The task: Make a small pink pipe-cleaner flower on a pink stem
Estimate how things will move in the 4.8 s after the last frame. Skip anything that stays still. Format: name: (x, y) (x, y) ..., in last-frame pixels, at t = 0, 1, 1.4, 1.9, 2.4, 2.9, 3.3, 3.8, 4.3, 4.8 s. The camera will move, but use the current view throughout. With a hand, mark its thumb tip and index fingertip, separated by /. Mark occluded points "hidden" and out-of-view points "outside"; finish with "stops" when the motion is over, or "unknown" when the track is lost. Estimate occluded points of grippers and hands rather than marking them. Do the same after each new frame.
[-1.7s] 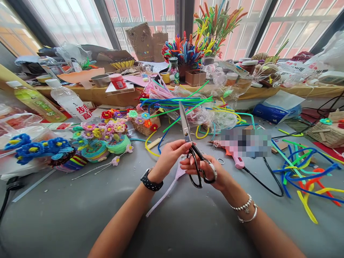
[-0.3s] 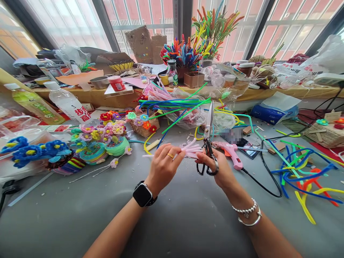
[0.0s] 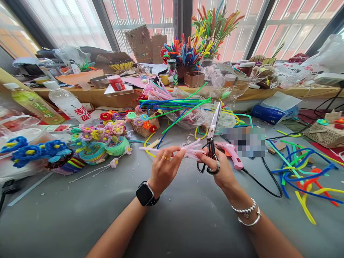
large black-handled scissors: (210, 141) (212, 135) (215, 136) (232, 132) (236, 131) (239, 132) (238, 132) (207, 145) (193, 165) (182, 166)
pink pipe-cleaner flower with stem: (180, 152) (191, 154) (195, 160) (200, 155) (201, 152) (201, 149) (198, 147) (173, 122) (174, 120) (185, 128)
left hand: (181, 158)/(184, 154) (199, 162)/(202, 169) (202, 170)/(205, 173) (194, 159)/(198, 169) (192, 157)/(197, 155) (189, 153)/(191, 149) (183, 149)/(184, 145) (157, 135)/(157, 133) (155, 135)/(154, 136) (165, 139)/(164, 141)
right hand: (198, 154)/(204, 155) (198, 152)/(204, 154) (201, 150)/(207, 154) (212, 144)/(217, 148) (215, 143)/(219, 148) (218, 142)/(223, 147) (217, 142)/(223, 148) (202, 158)/(200, 157) (196, 194)/(191, 182) (182, 189)/(182, 184)

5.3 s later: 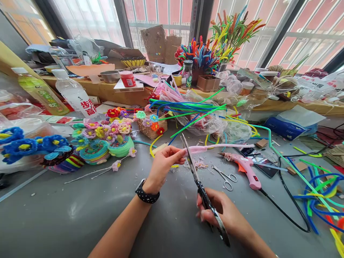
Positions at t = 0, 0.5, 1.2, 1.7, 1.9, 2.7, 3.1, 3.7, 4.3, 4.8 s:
large black-handled scissors: (199, 184) (199, 182) (198, 180) (198, 182) (199, 179) (200, 181) (202, 180) (200, 176) (202, 177) (204, 179)
pink pipe-cleaner flower with stem: (209, 147) (208, 149) (208, 152) (198, 153) (201, 152) (194, 154) (191, 154) (185, 145) (192, 154) (190, 142)
right hand: (201, 214)/(199, 208) (202, 207)/(201, 206) (200, 204)/(201, 204) (197, 208)/(200, 207) (200, 208)/(202, 204) (204, 211)/(203, 203) (205, 210)/(208, 204) (198, 200)/(207, 202) (210, 214)/(198, 192) (219, 219)/(200, 195)

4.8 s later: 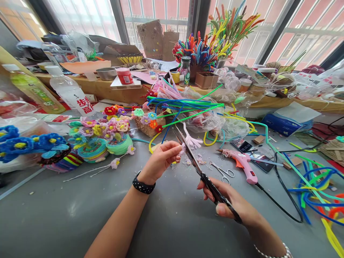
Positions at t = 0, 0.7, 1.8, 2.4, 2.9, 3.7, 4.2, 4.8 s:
large black-handled scissors: (202, 174) (201, 174) (197, 173) (194, 167) (223, 157) (227, 158) (226, 157) (183, 180)
pink pipe-cleaner flower with stem: (188, 139) (190, 148) (188, 148) (185, 143) (189, 142) (190, 145) (193, 132) (144, 105)
left hand: (183, 148)/(180, 151) (183, 148)/(181, 151) (184, 150)/(184, 151) (182, 146)/(182, 147) (190, 154)/(189, 154) (187, 140)/(191, 142) (189, 133)/(193, 131) (146, 114)/(141, 108)
right hand: (216, 212)/(198, 190) (216, 209)/(200, 193) (203, 197)/(198, 194) (195, 184)/(196, 189) (223, 174)/(217, 175) (224, 174)/(216, 170) (224, 174)/(217, 173) (193, 201)/(196, 199)

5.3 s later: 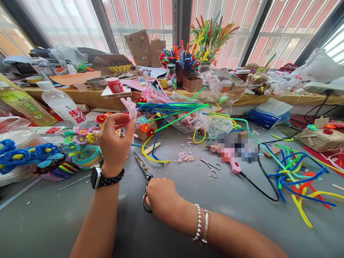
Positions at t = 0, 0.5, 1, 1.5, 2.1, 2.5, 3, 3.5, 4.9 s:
large black-handled scissors: (147, 176) (137, 173) (137, 173) (137, 173) (137, 173) (137, 165) (132, 172) stops
pink pipe-cleaner flower with stem: (131, 113) (154, 123) (190, 152) (182, 154) (153, 184) (135, 187) (175, 164) (173, 155) (174, 156)
left hand: (133, 122)/(129, 117) (151, 130)/(151, 128) (195, 150)/(193, 149) (187, 153)/(185, 154) (160, 174)/(157, 178) (143, 174)/(139, 179) (178, 159)/(175, 163) (175, 152)/(175, 153) (176, 154)/(175, 156)
right hand: (151, 193)/(151, 193) (138, 183)/(139, 179) (194, 145)/(194, 146) (196, 142)/(193, 146) (188, 160)/(181, 160) (191, 158)/(185, 156) (201, 157)/(194, 157) (203, 162)/(201, 162) (204, 167)/(201, 170)

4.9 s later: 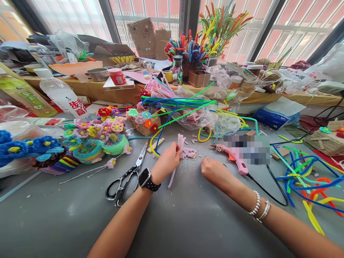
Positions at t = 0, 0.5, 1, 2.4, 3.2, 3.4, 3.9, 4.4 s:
pink pipe-cleaner flower with stem: (178, 154) (178, 154) (178, 152) (187, 155) (189, 158) (191, 159) (192, 162) (192, 159)
left hand: (180, 151)/(180, 153) (180, 151)/(180, 153) (181, 151)/(180, 153) (191, 154)/(188, 154) (196, 155)/(190, 158) (199, 159)/(193, 159) (200, 161)/(200, 161) (195, 155)/(196, 153)
right hand: (208, 167)/(205, 168) (208, 168)/(205, 171) (210, 162)/(208, 164) (192, 150)/(189, 149) (194, 152)/(195, 149) (193, 153)/(193, 153) (194, 156)/(195, 157) (198, 154)/(200, 157)

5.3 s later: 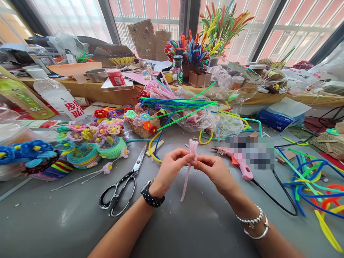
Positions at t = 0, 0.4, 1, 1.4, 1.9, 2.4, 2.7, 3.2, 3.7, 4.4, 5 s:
pink pipe-cleaner flower with stem: (191, 159) (191, 160) (191, 161) (200, 154) (191, 163) (193, 160) (195, 158) (198, 157) (192, 165) (194, 165) (197, 169)
left hand: (195, 155)/(194, 160) (195, 156)/(194, 158) (191, 152)/(188, 153) (191, 152)/(193, 156) (195, 157)/(191, 156) (192, 153)/(190, 157) (192, 151)/(193, 155) (201, 161)/(195, 168) (195, 157)/(193, 158) (200, 160)/(199, 167) (203, 167)/(200, 172)
right hand: (191, 163)/(188, 165) (192, 161)/(190, 163) (191, 163)/(191, 167) (205, 151)/(204, 153) (191, 164)/(199, 170) (194, 159)/(198, 167) (198, 156)/(199, 162) (201, 154)/(202, 160) (192, 164)/(196, 171) (202, 155)/(201, 158) (203, 154)/(204, 160)

